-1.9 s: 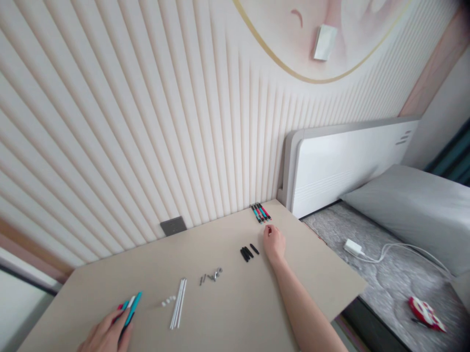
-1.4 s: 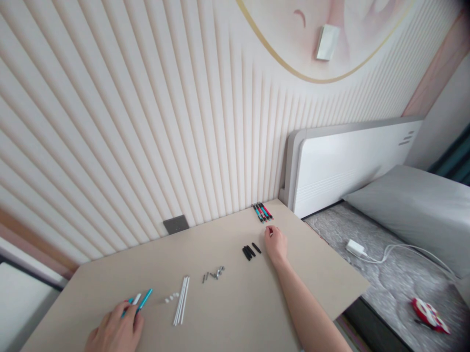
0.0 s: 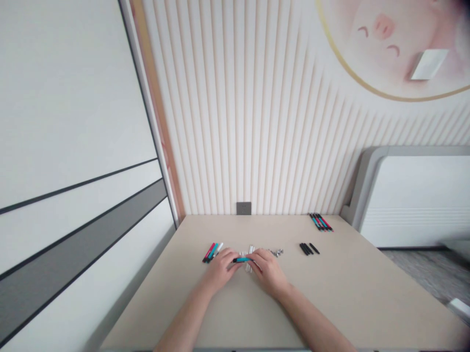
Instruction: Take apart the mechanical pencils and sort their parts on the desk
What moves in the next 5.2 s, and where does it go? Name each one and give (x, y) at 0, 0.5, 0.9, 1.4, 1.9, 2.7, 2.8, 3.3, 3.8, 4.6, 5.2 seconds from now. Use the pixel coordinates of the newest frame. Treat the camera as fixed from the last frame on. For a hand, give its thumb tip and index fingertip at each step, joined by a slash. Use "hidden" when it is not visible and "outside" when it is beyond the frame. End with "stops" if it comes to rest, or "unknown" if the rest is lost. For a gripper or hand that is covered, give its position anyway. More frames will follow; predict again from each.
blue pencil barrel with black clip: (241, 260) (231, 241) (238, 249) (242, 254) (243, 255) (244, 256) (244, 256) (246, 257) (234, 240) (243, 252) (242, 251)
left hand: (241, 264)/(242, 262) (228, 248)/(229, 245) (234, 253)/(236, 251) (235, 257)/(239, 255) (237, 257)/(240, 256) (237, 259)/(241, 258) (238, 260)/(241, 258) (240, 262)/(244, 261) (232, 249)/(233, 246) (236, 256)/(239, 255) (235, 256)/(238, 254)
right hand: (250, 262)/(245, 260) (247, 254)/(246, 251) (253, 249)/(249, 251) (255, 256)/(249, 252) (256, 256)/(250, 255) (254, 259)/(250, 257) (255, 258)/(250, 256) (255, 259)/(252, 256) (272, 249)/(268, 247) (266, 254)/(263, 250) (250, 277)/(249, 279)

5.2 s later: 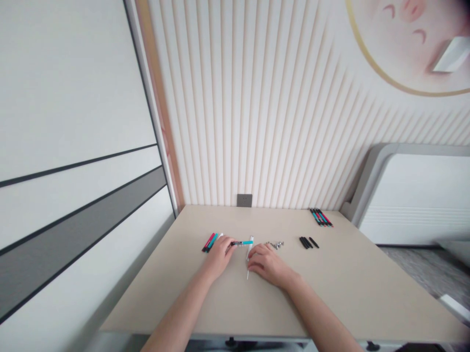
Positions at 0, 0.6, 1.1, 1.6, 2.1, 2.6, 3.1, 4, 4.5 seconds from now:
blue pencil barrel with black clip: (242, 242) (242, 243) (244, 245) (246, 248) (243, 243) (245, 247) (234, 234) (239, 239) (240, 239)
thin white inner tube: hidden (250, 258) (257, 245) (259, 248) (257, 242) (259, 244) (250, 227) (255, 235) (255, 235)
thin white inner tube: (248, 269) (252, 263) (255, 257) (255, 257) (255, 257) (255, 257) (255, 255) (249, 255) (249, 255)
left hand: (235, 247)/(238, 245) (235, 247)/(239, 246) (237, 248)/(240, 247) (238, 250)/(242, 249) (235, 246)/(238, 244) (238, 250)/(242, 248) (229, 240)/(231, 238) (233, 244)/(236, 243) (234, 244)/(236, 243)
right hand: (250, 268)/(248, 270) (253, 256)/(251, 261) (261, 246)/(257, 249) (259, 249)/(253, 241) (264, 244)/(260, 245) (264, 245)/(260, 245) (261, 251)/(259, 253) (268, 248)/(264, 248) (264, 249)/(264, 251)

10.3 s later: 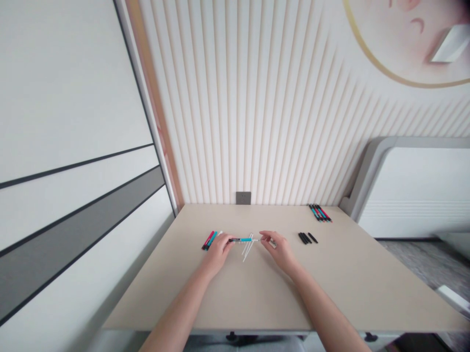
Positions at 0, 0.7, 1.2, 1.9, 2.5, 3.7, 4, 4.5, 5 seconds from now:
black pencil grip sleeve: (303, 239) (300, 234) (298, 236) (284, 227) (269, 230) (269, 230) (264, 232) (259, 240) (259, 240)
right hand: (263, 241)/(260, 235) (303, 236)/(300, 232) (300, 237)/(297, 236) (284, 226)/(282, 219) (272, 230)/(272, 226) (272, 230)/(272, 227) (267, 234)/(267, 230) (264, 236)/(264, 247) (263, 237)/(263, 247)

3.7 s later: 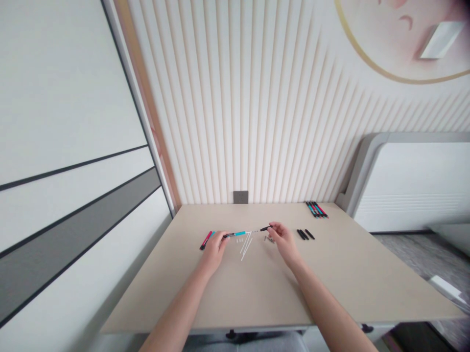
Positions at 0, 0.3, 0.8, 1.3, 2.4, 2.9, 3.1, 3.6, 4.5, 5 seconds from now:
black pencil grip sleeve: (266, 228) (261, 231) (256, 239) (256, 239) (255, 237) (256, 238) (256, 238) (257, 238) (254, 242) (253, 244)
right hand: (269, 228)/(269, 225) (264, 232)/(265, 228) (261, 234)/(261, 246) (260, 236)/(261, 245) (261, 238)/(257, 234) (263, 234)/(258, 236) (260, 240)/(259, 240) (261, 240)/(258, 235) (257, 240)/(261, 257) (256, 241)/(259, 259)

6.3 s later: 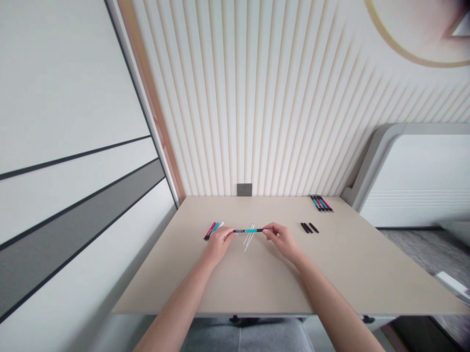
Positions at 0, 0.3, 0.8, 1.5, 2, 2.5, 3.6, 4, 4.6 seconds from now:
silver cone tip: hidden hidden (282, 230) (268, 226) (268, 228) (267, 229) (266, 230) (268, 232) (267, 228)
right hand: (265, 231)/(263, 233) (266, 229)/(263, 231) (284, 228)/(283, 228) (270, 226)/(268, 226) (267, 229)/(265, 229) (264, 232)/(258, 229) (264, 230)/(261, 238) (268, 226)/(268, 243) (267, 226)/(267, 232)

